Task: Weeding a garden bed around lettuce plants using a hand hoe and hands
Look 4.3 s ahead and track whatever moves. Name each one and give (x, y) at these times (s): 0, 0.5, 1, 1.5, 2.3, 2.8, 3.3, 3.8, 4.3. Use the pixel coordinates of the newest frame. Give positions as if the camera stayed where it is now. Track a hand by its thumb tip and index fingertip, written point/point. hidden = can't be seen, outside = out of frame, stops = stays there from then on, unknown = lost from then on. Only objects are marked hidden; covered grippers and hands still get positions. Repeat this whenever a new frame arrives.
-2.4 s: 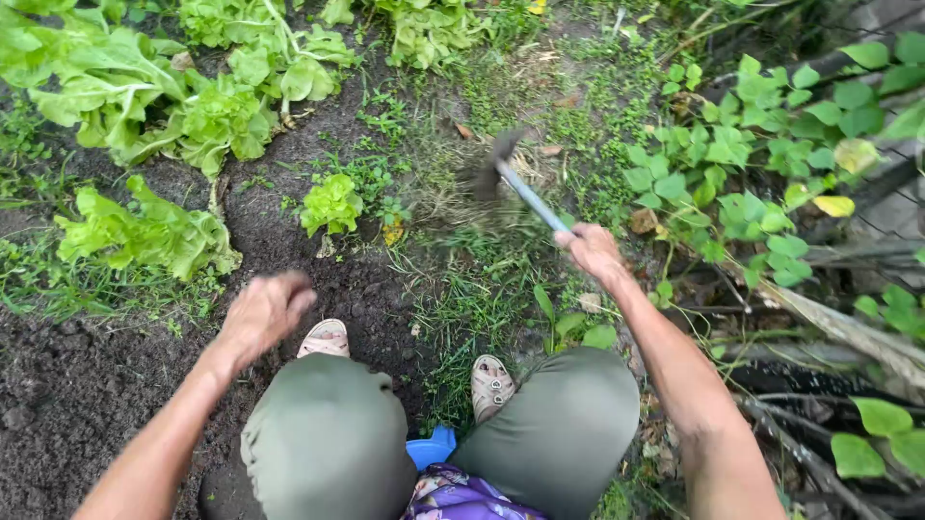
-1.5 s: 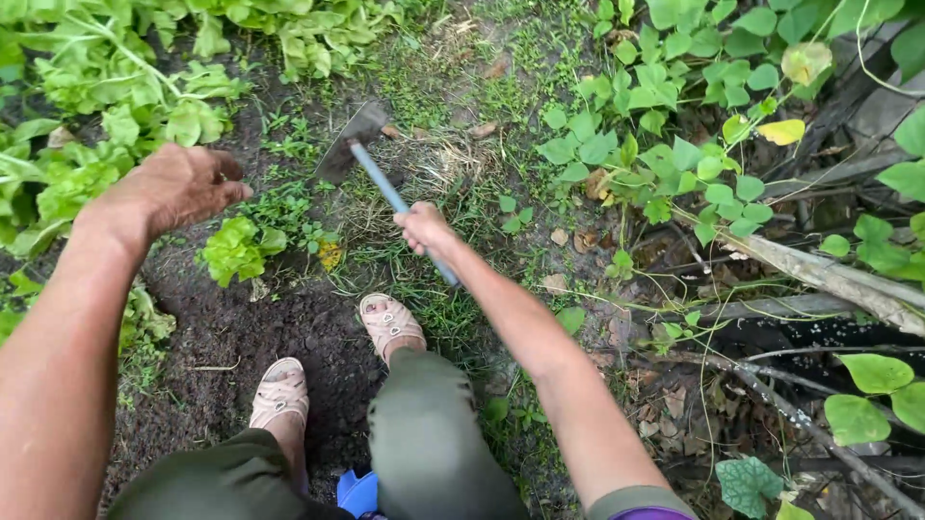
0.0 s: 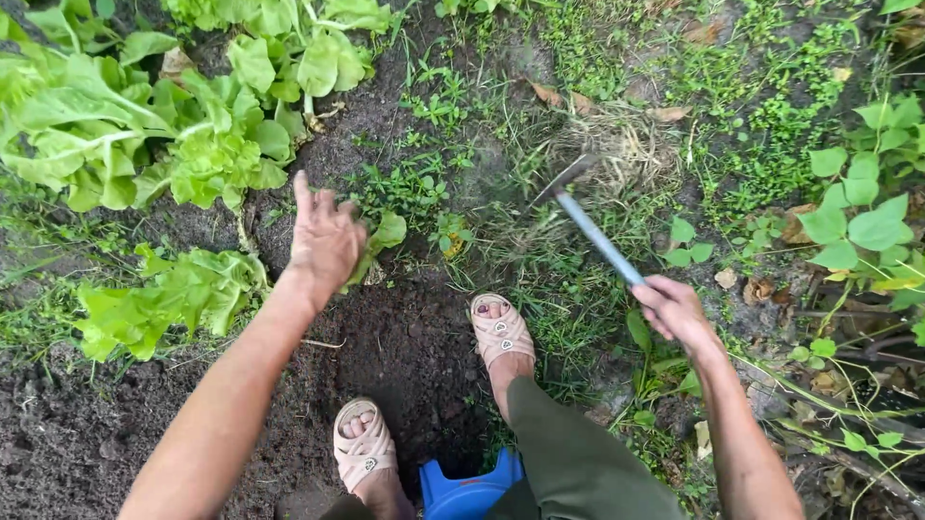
hand hoe with grey metal handle: (596, 235) (565, 169) (621, 201) (611, 198) (615, 215) (637, 170) (484, 264) (544, 217) (563, 244)
left hand: (367, 250)/(352, 237) (457, 251)/(472, 237) (384, 244)/(389, 235) (421, 257)/(440, 235) (414, 243)/(417, 244) (408, 246)/(412, 243) (404, 248)/(408, 243) (418, 242)/(422, 239) (436, 231)/(446, 231)
right hand: (638, 288)/(635, 290) (575, 209)/(565, 210) (617, 262)/(607, 258) (604, 260)/(597, 248) (560, 264)/(566, 262) (592, 253)/(590, 247) (505, 327)/(513, 323) (540, 269)/(545, 274) (562, 301)/(564, 310)

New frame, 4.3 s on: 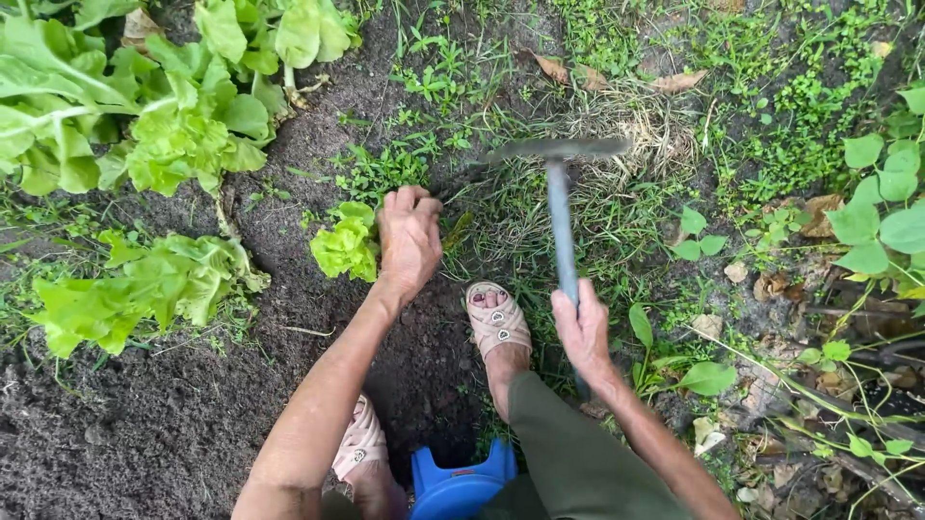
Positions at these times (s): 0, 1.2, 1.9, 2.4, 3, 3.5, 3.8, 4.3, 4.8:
hand hoe with grey metal handle: (562, 234) (520, 254) (544, 281) (544, 335) (577, 304) (578, 317) (586, 308) (578, 309) (594, 288)
left hand: (427, 218)/(438, 218) (450, 352)/(456, 349) (413, 281)/(416, 259) (408, 324)/(408, 313) (464, 283)/(436, 280) (429, 267)/(436, 273) (452, 303)/(449, 306) (513, 370)/(508, 357) (467, 354)/(464, 338)
right hand: (559, 296)/(561, 304) (525, 317)/(533, 317) (560, 351)/(575, 344) (567, 394)/(570, 394) (571, 369)/(571, 375) (569, 379)/(566, 385) (579, 377)/(575, 380) (587, 377)/(582, 378) (628, 343)/(626, 344)

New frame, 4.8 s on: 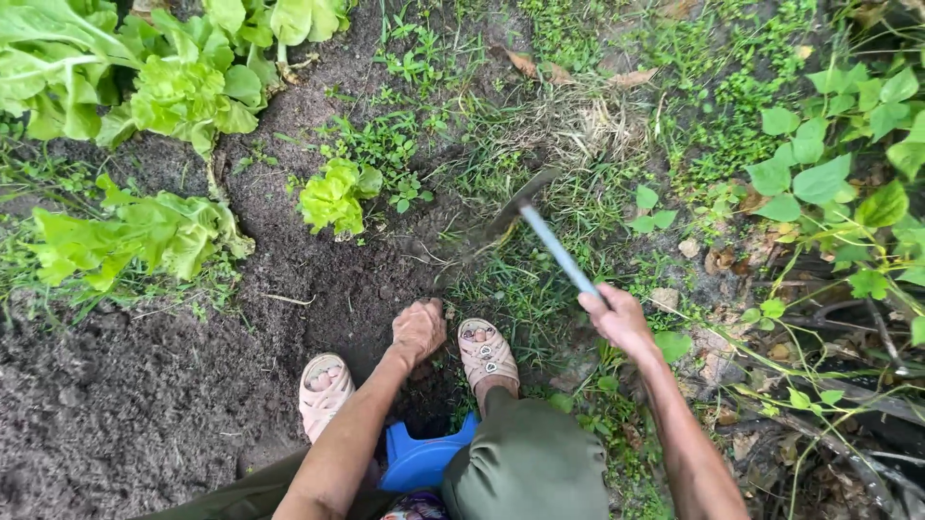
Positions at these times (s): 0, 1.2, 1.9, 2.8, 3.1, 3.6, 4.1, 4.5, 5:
hand hoe with grey metal handle: (555, 250) (506, 238) (484, 255) (608, 251) (493, 287) (519, 265) (505, 167) (555, 240) (513, 220)
left hand: (440, 321)/(438, 308) (442, 267)/(454, 235) (423, 251)/(423, 256) (534, 246)/(509, 185) (396, 274)/(404, 278) (416, 290)/(414, 278) (425, 298)/(425, 291) (417, 299)/(418, 297) (429, 302)/(430, 299)
right hand: (585, 298)/(585, 301) (516, 304)/(515, 307) (498, 308)/(506, 311) (594, 316)/(591, 313) (512, 345)/(512, 335) (533, 316)/(546, 309) (521, 231)/(517, 241) (573, 293)/(570, 300) (544, 267)/(543, 274)

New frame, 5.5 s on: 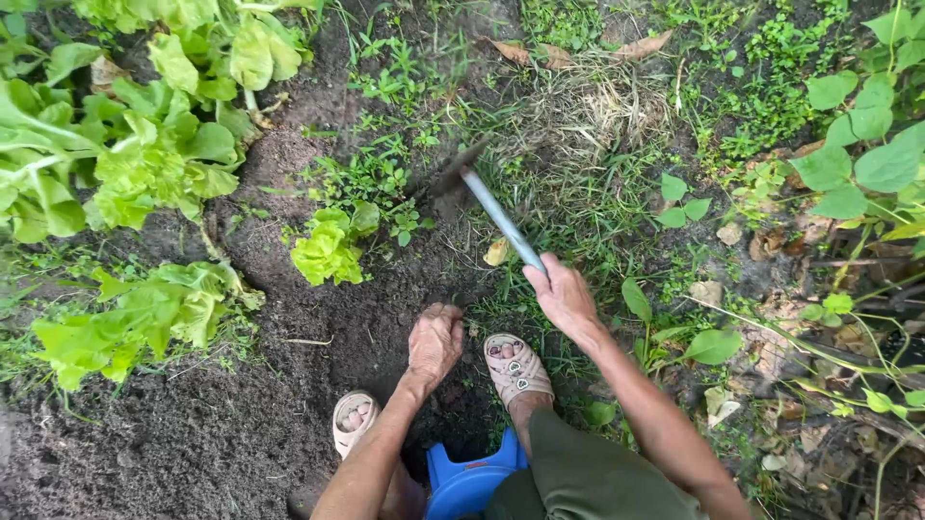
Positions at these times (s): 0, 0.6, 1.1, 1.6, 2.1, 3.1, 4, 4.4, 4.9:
hand hoe with grey metal handle: (502, 218) (492, 228) (515, 223) (547, 229) (589, 251) (585, 220) (535, 172) (599, 210) (507, 195)
left hand: (457, 324)/(460, 320) (456, 328)/(459, 324) (460, 330)/(463, 322) (468, 345)/(471, 340) (475, 364)/(475, 358) (471, 365)/(472, 359) (473, 365)/(474, 359) (468, 364)/(467, 358) (475, 358)/(475, 346)
right hand: (532, 271)/(535, 280) (519, 279)/(522, 288) (538, 276)/(534, 282) (567, 281)/(555, 294) (639, 301)/(629, 306) (632, 257)/(631, 269) (578, 219)/(580, 229) (647, 258)/(647, 269) (524, 251)/(538, 254)

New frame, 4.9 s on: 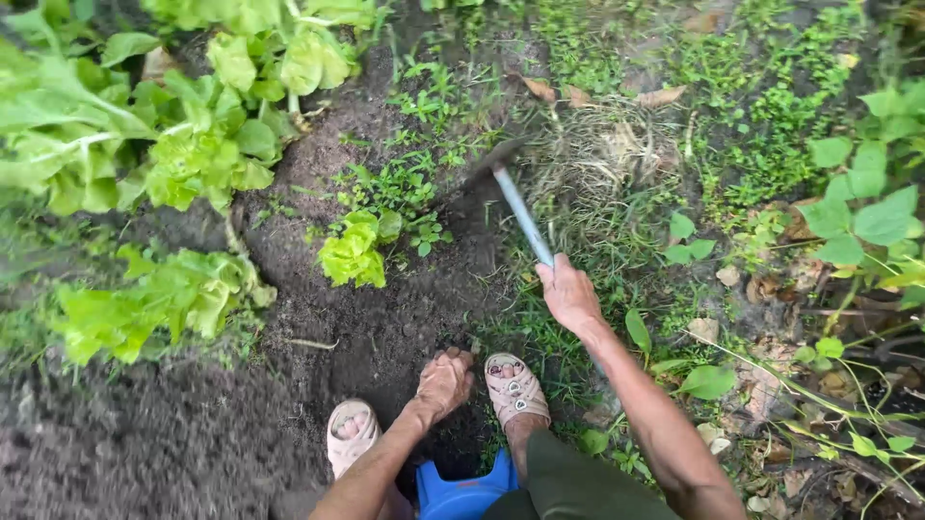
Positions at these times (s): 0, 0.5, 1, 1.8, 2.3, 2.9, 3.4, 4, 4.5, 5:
hand hoe with grey metal handle: (523, 217) (578, 189) (526, 258) (539, 253) (538, 251) (563, 308) (540, 235) (543, 240) (595, 211) (483, 266)
left hand: (474, 374)/(474, 363) (471, 373)/(469, 370) (472, 363)/(469, 355) (476, 372)/(476, 365) (478, 374)/(476, 367) (479, 388)/(477, 382) (475, 381)/(472, 375) (474, 382)/(474, 371) (470, 364)/(477, 350) (479, 384)/(472, 370)
right hand: (536, 271)/(547, 276) (571, 251)/(568, 255) (544, 299)/(543, 311) (556, 300)/(552, 306) (554, 294)/(552, 297) (598, 342)/(598, 344) (552, 282)/(549, 284) (569, 286)/(568, 293) (613, 274)/(602, 276) (490, 305)/(494, 314)

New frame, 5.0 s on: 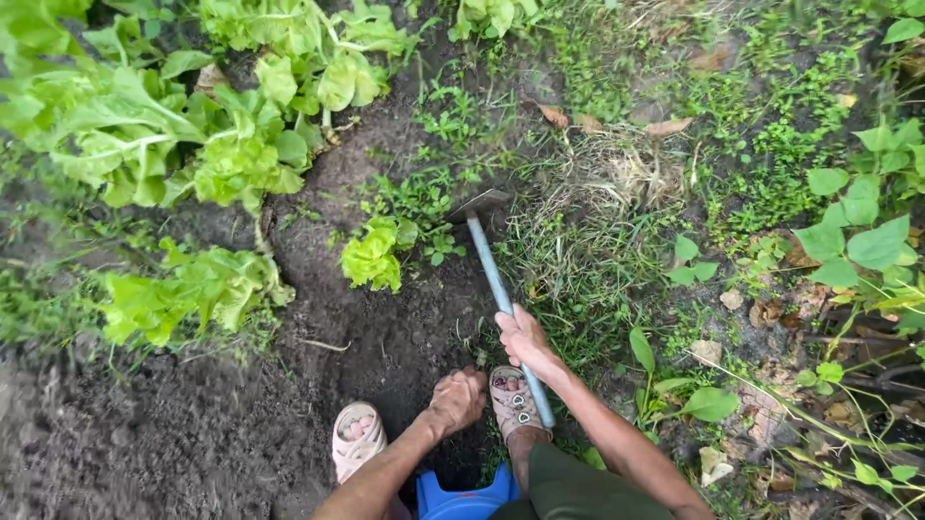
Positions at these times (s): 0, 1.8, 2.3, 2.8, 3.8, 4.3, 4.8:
hand hoe with grey metal handle: (493, 277) (547, 256) (621, 252) (502, 305) (535, 260) (526, 234) (631, 250)
small clump of green weeds: hidden (433, 236) (433, 236) (433, 236) (405, 215) (402, 234) (519, 268)
left hand: (482, 396)/(476, 381) (422, 270)/(411, 277) (555, 338)/(551, 314) (479, 381)/(478, 373) (387, 246)/(389, 243) (405, 267)/(407, 264) (520, 279)/(515, 278)
right hand: (498, 316)/(501, 324) (544, 310)/(544, 318) (608, 316)/(598, 321) (524, 339)/(520, 357) (537, 316)/(535, 321) (526, 293)/(519, 294) (614, 317)/(595, 310)

